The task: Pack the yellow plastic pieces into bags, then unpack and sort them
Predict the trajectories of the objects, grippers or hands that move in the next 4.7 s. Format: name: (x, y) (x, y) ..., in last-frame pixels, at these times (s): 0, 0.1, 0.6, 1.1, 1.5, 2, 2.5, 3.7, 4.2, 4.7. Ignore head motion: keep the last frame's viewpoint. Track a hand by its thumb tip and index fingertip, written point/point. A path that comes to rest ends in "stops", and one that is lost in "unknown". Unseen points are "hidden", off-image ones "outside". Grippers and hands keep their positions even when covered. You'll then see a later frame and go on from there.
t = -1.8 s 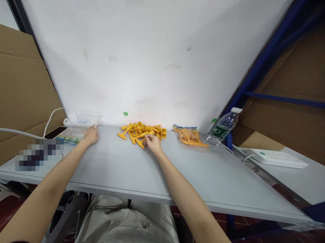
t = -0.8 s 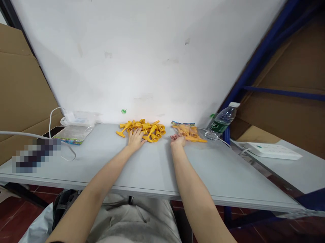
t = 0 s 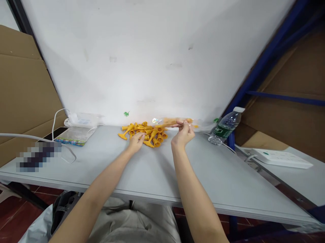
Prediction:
clear plastic bag with colorful strip: (174, 123) (167, 122) (148, 128) (145, 129) (143, 129) (139, 125) (140, 118) (141, 107) (146, 124) (145, 127)
bunch of yellow plastic pieces: (176, 123) (169, 122) (147, 128) (144, 129) (143, 130) (140, 129) (141, 133) (140, 142) stops
left hand: (145, 134)/(147, 135) (140, 130)/(144, 132) (136, 129)/(136, 126) (138, 129)/(140, 126) (137, 128)/(140, 127) (128, 122)/(133, 121) unknown
right hand: (186, 122)/(178, 123) (183, 120)/(176, 123) (163, 125)/(164, 127) (153, 130)/(153, 132) (148, 134)/(148, 135) (144, 135)/(144, 136) (146, 133)/(147, 135) (159, 119)/(148, 125) (161, 123)/(157, 126) (161, 127)/(161, 128)

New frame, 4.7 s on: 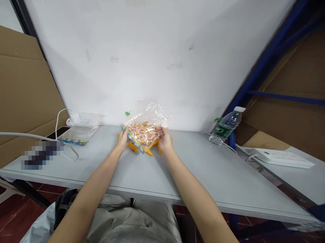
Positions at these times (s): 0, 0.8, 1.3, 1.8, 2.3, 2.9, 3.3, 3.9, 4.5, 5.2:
clear plastic bag with colorful strip: (146, 127) (150, 121) (150, 121) (147, 138) (141, 130) (134, 133) (133, 135) (146, 116) (149, 115) (88, 115)
left hand: (130, 125)/(133, 129) (141, 133)/(141, 140) (137, 131)/(136, 135) (137, 132)/(135, 125) (131, 129)/(130, 122) (124, 127)/(117, 119) (121, 127)/(112, 118) (145, 139)/(154, 129) (144, 134)/(155, 124) (85, 127)/(95, 120)

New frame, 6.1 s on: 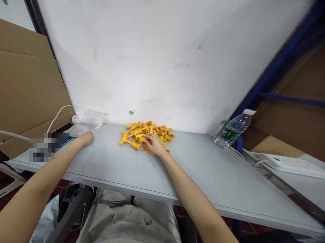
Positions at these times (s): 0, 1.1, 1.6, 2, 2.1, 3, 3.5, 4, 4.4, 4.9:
yellow T-handle piece: (124, 139) (124, 139) (124, 139) (124, 139) (124, 139) (126, 140) (127, 140) (129, 128) (133, 130) (132, 130)
yellow plastic cone cap: (136, 146) (136, 146) (136, 146) (136, 146) (136, 146) (136, 147) (135, 146) (143, 131) (146, 132) (145, 131)
left hand: (90, 139)/(93, 133) (93, 132)/(91, 126) (85, 132)/(77, 127) (97, 127)/(92, 121) (105, 126)/(102, 120) (129, 135)/(132, 136) (126, 141)/(130, 140) (128, 131)/(131, 125) (134, 132)/(136, 125) (132, 133)/(134, 126)
right hand: (144, 140)/(142, 137) (144, 140)/(142, 137) (144, 140)/(142, 137) (144, 140)/(142, 137) (144, 140)/(142, 137) (146, 142)/(142, 136) (149, 140)/(145, 132) (149, 134)/(147, 128) (151, 130)/(149, 130) (148, 134)/(147, 128)

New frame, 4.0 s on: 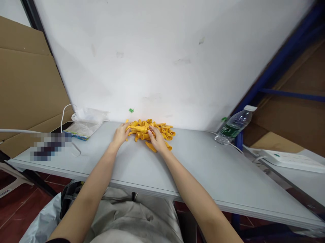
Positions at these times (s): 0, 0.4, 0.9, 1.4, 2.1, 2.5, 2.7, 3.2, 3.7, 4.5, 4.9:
yellow T-handle piece: (129, 126) (133, 128) (132, 128) (132, 129) (134, 131) (133, 130) (132, 130) (121, 122) (111, 125) (112, 124) (110, 122)
yellow plastic cone cap: (143, 129) (146, 129) (145, 128) (146, 131) (147, 131) (145, 131) (144, 132) (152, 128) (154, 131) stops

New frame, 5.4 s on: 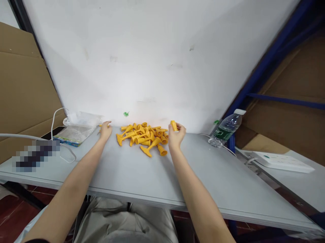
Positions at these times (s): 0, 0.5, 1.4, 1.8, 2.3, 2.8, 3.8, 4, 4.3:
yellow plastic cone cap: (174, 126) (181, 135) (172, 131) stops
yellow T-handle piece: hidden hidden hidden hidden hidden (157, 120) (130, 131) (132, 135) (131, 136)
yellow plastic cone cap: hidden hidden hidden (168, 137) (169, 136) (167, 128) (142, 134) stops
left hand: (109, 127)/(111, 121) (114, 133)/(116, 129) (117, 135)/(121, 133) (118, 135)/(121, 133) (118, 135)/(120, 133) (121, 133)/(124, 127) (130, 135)/(134, 130) (133, 137)/(135, 131) (131, 138)/(134, 133)
right hand: (171, 126)/(174, 124) (178, 135)/(177, 133) (170, 137)/(168, 131) (169, 134)/(168, 133) (165, 135)/(167, 135) (165, 131)/(168, 128) (143, 137)/(139, 132) (147, 135)/(142, 134) (145, 136)/(141, 133)

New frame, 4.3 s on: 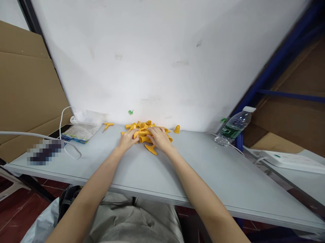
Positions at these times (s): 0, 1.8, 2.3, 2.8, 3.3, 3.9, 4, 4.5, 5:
yellow T-handle piece: (136, 134) (118, 126) (117, 125) (117, 126) (114, 122) (110, 125) stops
yellow plastic cone cap: (147, 132) (185, 131) (183, 129) stops
left hand: (136, 136)/(139, 131) (122, 128)/(119, 127) (118, 126)/(118, 126) (119, 130)/(121, 127) (115, 131)/(117, 126) (111, 133)/(112, 127) (113, 130)/(115, 125) (132, 132)/(131, 128) (153, 150)/(157, 140)
right hand: (150, 134)/(145, 131) (181, 138)/(182, 135) (179, 135)/(180, 132) (178, 137)/(179, 135) (178, 137)/(178, 135) (178, 137)/(178, 135) (178, 137)/(177, 135) (171, 133)/(171, 137) (165, 136)/(168, 136)

